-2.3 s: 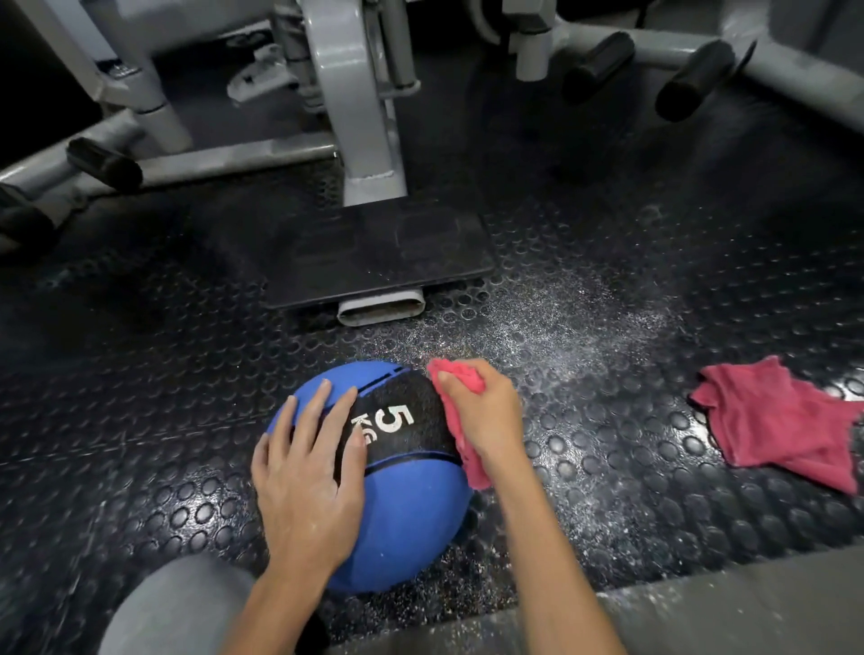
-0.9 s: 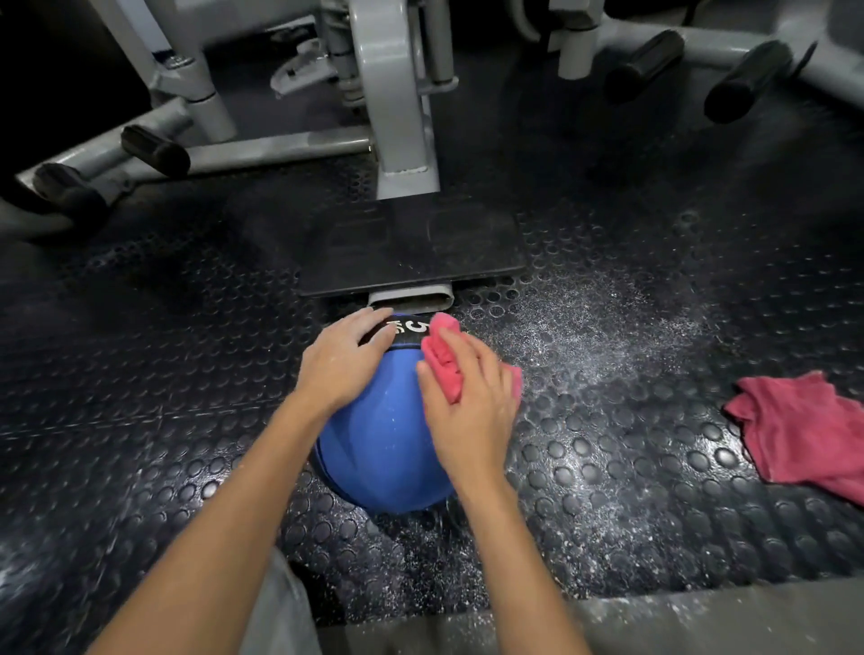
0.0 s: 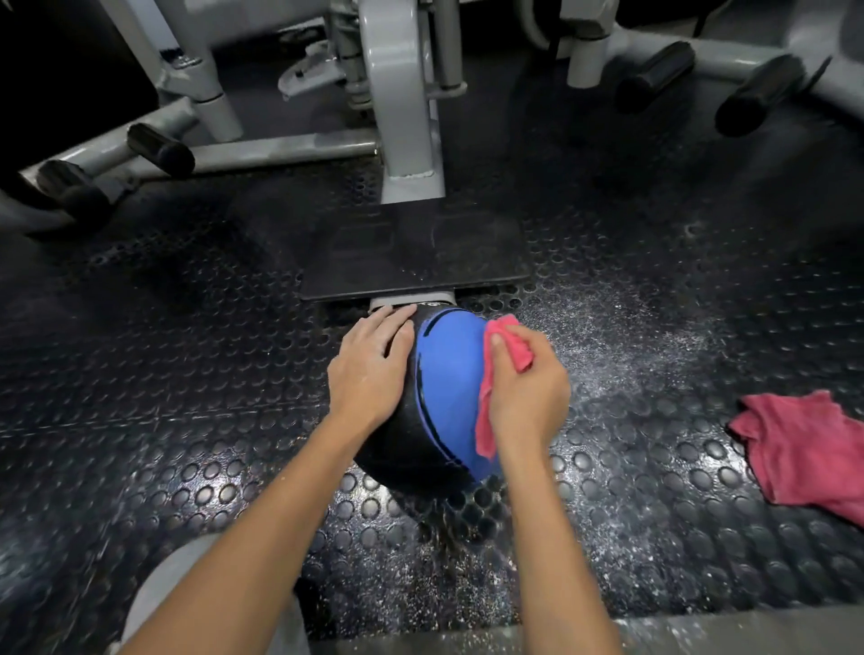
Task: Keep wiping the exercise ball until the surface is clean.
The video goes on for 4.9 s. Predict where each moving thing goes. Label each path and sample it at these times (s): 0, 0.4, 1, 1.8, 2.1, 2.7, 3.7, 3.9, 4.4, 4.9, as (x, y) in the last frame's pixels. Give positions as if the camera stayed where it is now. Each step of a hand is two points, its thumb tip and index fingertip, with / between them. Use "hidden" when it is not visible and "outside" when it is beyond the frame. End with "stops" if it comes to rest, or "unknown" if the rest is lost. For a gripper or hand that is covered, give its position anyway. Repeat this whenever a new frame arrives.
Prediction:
blue and black medicine ball: (427, 400) (441, 404) (430, 402) (415, 389) (396, 415) (396, 425) (428, 447) (429, 455) (401, 432) (388, 410)
small bright pink cloth: (498, 374) (522, 361) (462, 348) (480, 415) (426, 401) (427, 382) (463, 395) (504, 409) (562, 442) (443, 377)
left hand: (405, 321)/(413, 302) (421, 336)/(431, 312) (401, 329)/(414, 309) (358, 323)/(371, 302) (318, 337)/(316, 338) (358, 349)/(342, 332) (440, 409)/(430, 369) (424, 425)/(425, 375) (362, 352)/(367, 320) (397, 337)/(402, 311)
right hand: (497, 331)/(500, 327) (519, 318)/(517, 320) (453, 313)/(458, 301) (492, 386)/(498, 381) (409, 383)/(414, 368) (405, 351)/(413, 344) (436, 364)/(445, 355) (499, 356)/(499, 359) (560, 395)/(561, 393) (431, 351)/(438, 341)

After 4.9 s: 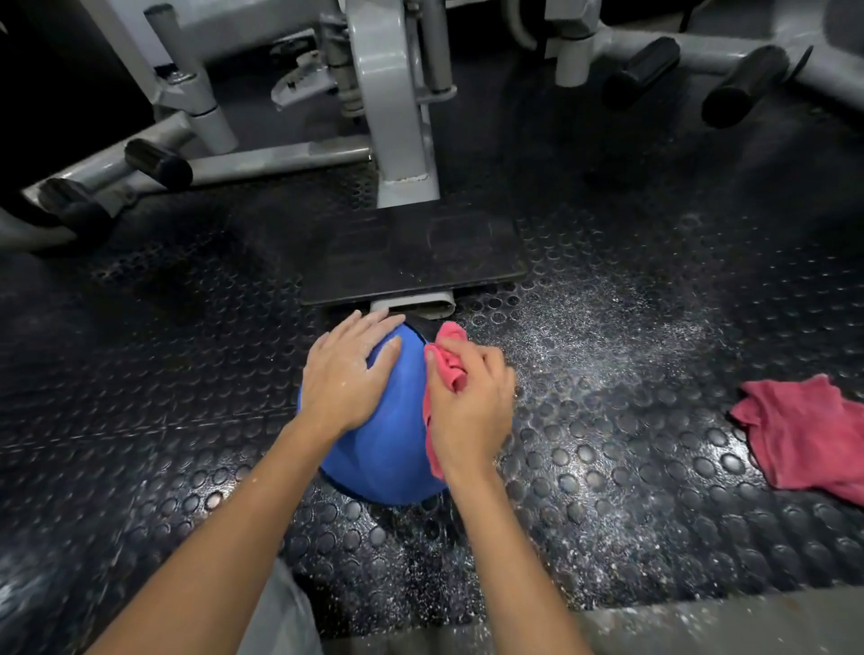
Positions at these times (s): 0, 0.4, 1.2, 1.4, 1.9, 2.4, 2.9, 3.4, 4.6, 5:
blue and black medicine ball: (391, 409) (394, 409) (391, 415) (392, 413) (410, 429) (386, 448) (400, 442) (398, 435) (410, 413) (396, 408)
small bright pink cloth: (444, 374) (450, 397) (492, 387) (440, 396) (464, 374) (375, 381) (438, 398) (424, 412) (470, 399) (447, 357)
left hand: (397, 337)/(401, 311) (381, 335)/(371, 309) (393, 354)/(383, 319) (380, 347)/(372, 315) (431, 396)/(430, 350) (338, 366)/(342, 343) (383, 369)/(392, 337) (368, 357)/(367, 330) (415, 323)/(420, 315) (380, 312)/(384, 312)
right hand: (431, 349)/(438, 339) (445, 358)/(448, 354) (490, 350)/(488, 356) (432, 357)/(437, 356) (452, 334)/(457, 329) (350, 369)/(358, 357) (421, 370)/(428, 355) (398, 397)/(407, 387) (456, 382)/(462, 375) (416, 349)/(421, 339)

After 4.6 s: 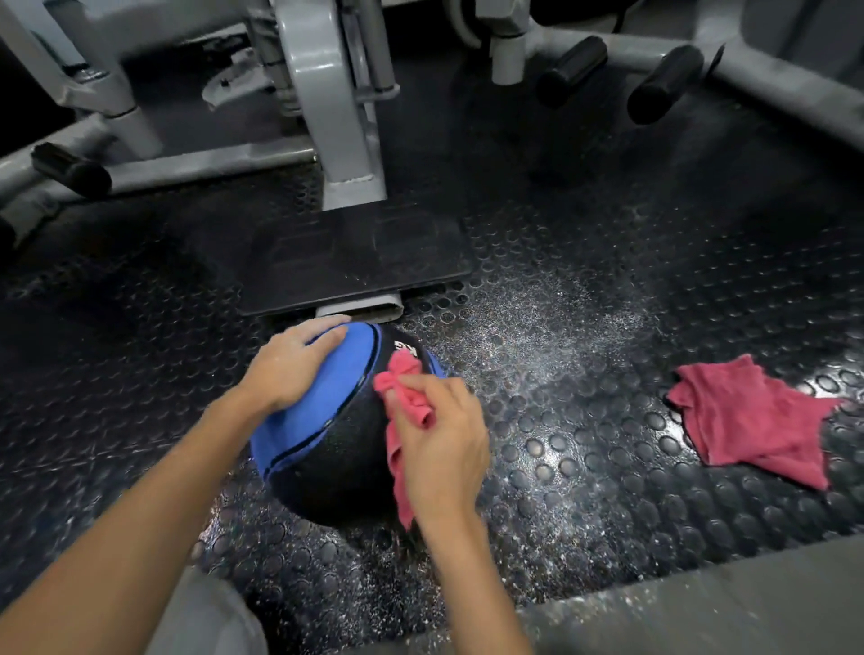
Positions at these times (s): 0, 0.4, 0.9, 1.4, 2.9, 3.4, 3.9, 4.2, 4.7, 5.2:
blue and black medicine ball: (348, 423) (335, 419) (338, 415) (343, 404) (374, 362) (363, 364) (375, 358) (390, 351) (380, 372) (362, 405)
small bright pink cloth: (402, 405) (378, 364) (327, 368) (407, 384) (417, 362) (405, 323) (431, 328) (441, 360) (468, 380) (432, 392)
left hand: (347, 330)/(357, 320) (310, 321)/(320, 320) (290, 325)/(306, 342) (284, 315)/(277, 335) (357, 277)/(345, 268) (346, 283)/(330, 272) (372, 294)/(344, 272) (395, 286)/(368, 265) (360, 322)/(331, 293) (323, 409)/(295, 356)
right hand: (387, 389)/(394, 381) (343, 358)/(350, 347) (305, 382)/(308, 367) (396, 359)/(398, 357) (403, 357)/(409, 344) (384, 315)/(393, 313) (414, 314)/(428, 314) (441, 328)/(448, 326) (474, 328)/(473, 332) (436, 336)/(439, 343)

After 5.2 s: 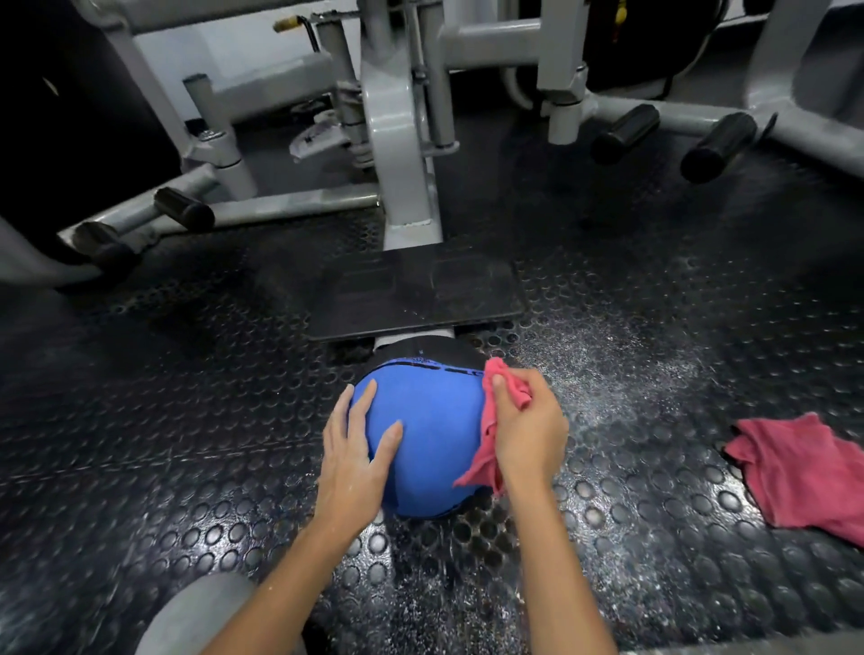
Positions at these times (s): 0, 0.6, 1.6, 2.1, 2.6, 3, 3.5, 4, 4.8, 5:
blue and black medicine ball: (429, 427) (429, 434) (352, 429) (357, 424) (378, 429) (398, 433) (371, 468) (368, 476) (415, 476) (419, 471)
small bright pink cloth: (493, 421) (563, 456) (425, 404) (405, 389) (449, 390) (445, 406) (454, 433) (389, 415) (484, 404) (450, 389)
left hand: (398, 427)/(372, 377) (485, 379)/(462, 338) (318, 354)/(308, 351) (320, 346)/(307, 345) (394, 359)/(382, 337) (429, 363)/(421, 346) (309, 403)/(306, 393) (304, 416)/(303, 399) (384, 410)/(375, 380) (396, 401)/(387, 372)
right hand: (499, 368)/(501, 375) (582, 406)/(583, 410) (421, 368)/(416, 367) (394, 370)/(393, 365) (434, 366)/(433, 364) (431, 400)/(433, 391) (438, 398)/(434, 395) (371, 422)/(368, 413) (449, 384)/(451, 379) (425, 386)/(426, 376)

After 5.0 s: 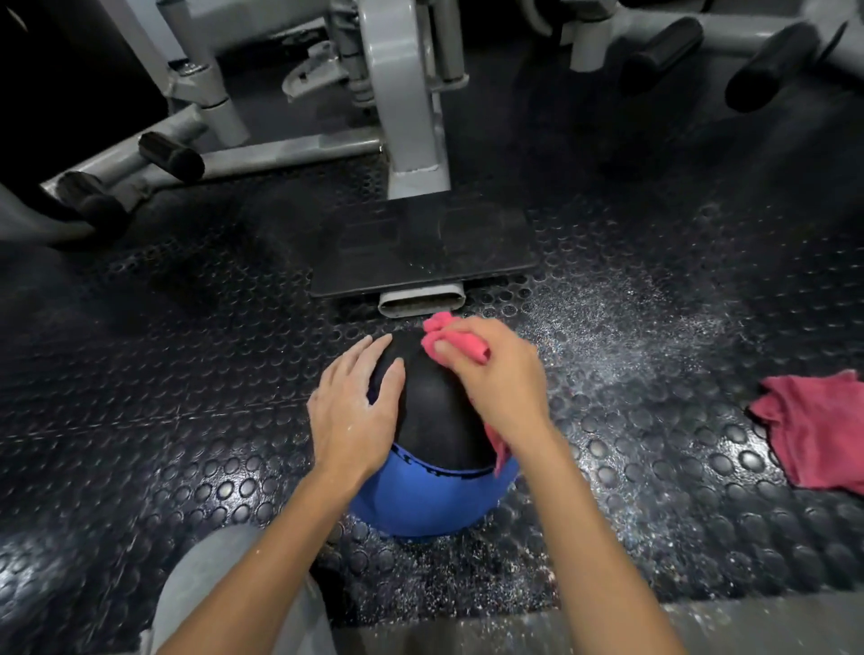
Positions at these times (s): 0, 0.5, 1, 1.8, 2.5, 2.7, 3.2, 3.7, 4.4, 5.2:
blue and black medicine ball: (425, 432) (438, 433) (441, 447) (376, 442) (385, 398) (376, 397) (377, 398) (377, 395) (376, 385) (380, 384)
small bright pink cloth: (459, 347) (438, 354) (443, 360) (478, 402) (373, 407) (408, 371) (432, 360) (430, 346) (397, 349) (422, 320)
left hand: (400, 360)/(390, 329) (370, 359)/(368, 337) (400, 368)/(397, 342) (376, 389)/(369, 350) (370, 304)/(361, 298) (354, 305)/(349, 301) (345, 304)/(341, 303) (341, 303)/(336, 303) (339, 302)/(332, 295) (337, 310)/(323, 301)
right hand: (431, 344)/(432, 333) (410, 355)/(412, 345) (409, 364)/(409, 354) (462, 363)/(457, 359) (338, 418)/(341, 410) (387, 381)/(390, 375) (414, 332)/(421, 323) (414, 313)/(418, 298) (371, 341)/(374, 329) (407, 285)/(407, 283)

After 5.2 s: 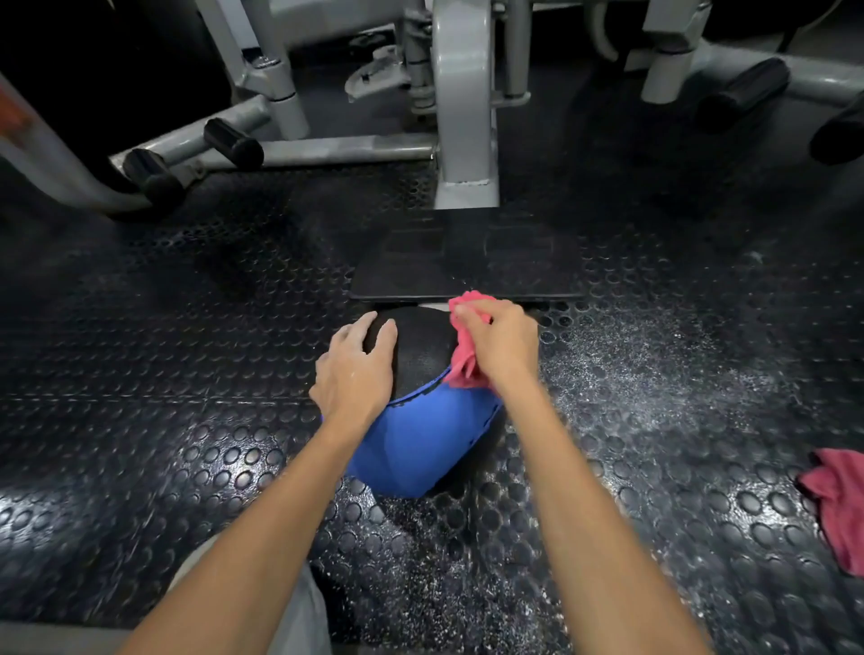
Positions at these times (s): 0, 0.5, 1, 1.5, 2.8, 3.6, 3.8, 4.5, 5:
blue and black medicine ball: (416, 400) (401, 403) (363, 436) (353, 445) (414, 381) (398, 366) (382, 386) (381, 459) (383, 463)
small bright pink cloth: (467, 340) (480, 375) (439, 387) (438, 402) (467, 353) (426, 328) (446, 399) (460, 409) (434, 395)
left hand: (384, 320)/(370, 308) (344, 327)/(344, 318) (328, 342)/(319, 332) (319, 361)/(328, 345) (438, 312)/(427, 289) (348, 291)/(349, 288) (313, 336)/(313, 324) (340, 355)/(337, 353) (345, 359)/(358, 357)
right hand: (457, 304)/(456, 301) (477, 332)/(475, 331) (429, 363)/(427, 356) (430, 357)/(420, 357) (447, 345)/(453, 326) (408, 333)/(408, 326) (434, 391)/(433, 377) (464, 374)/(454, 367) (418, 357)/(420, 348)

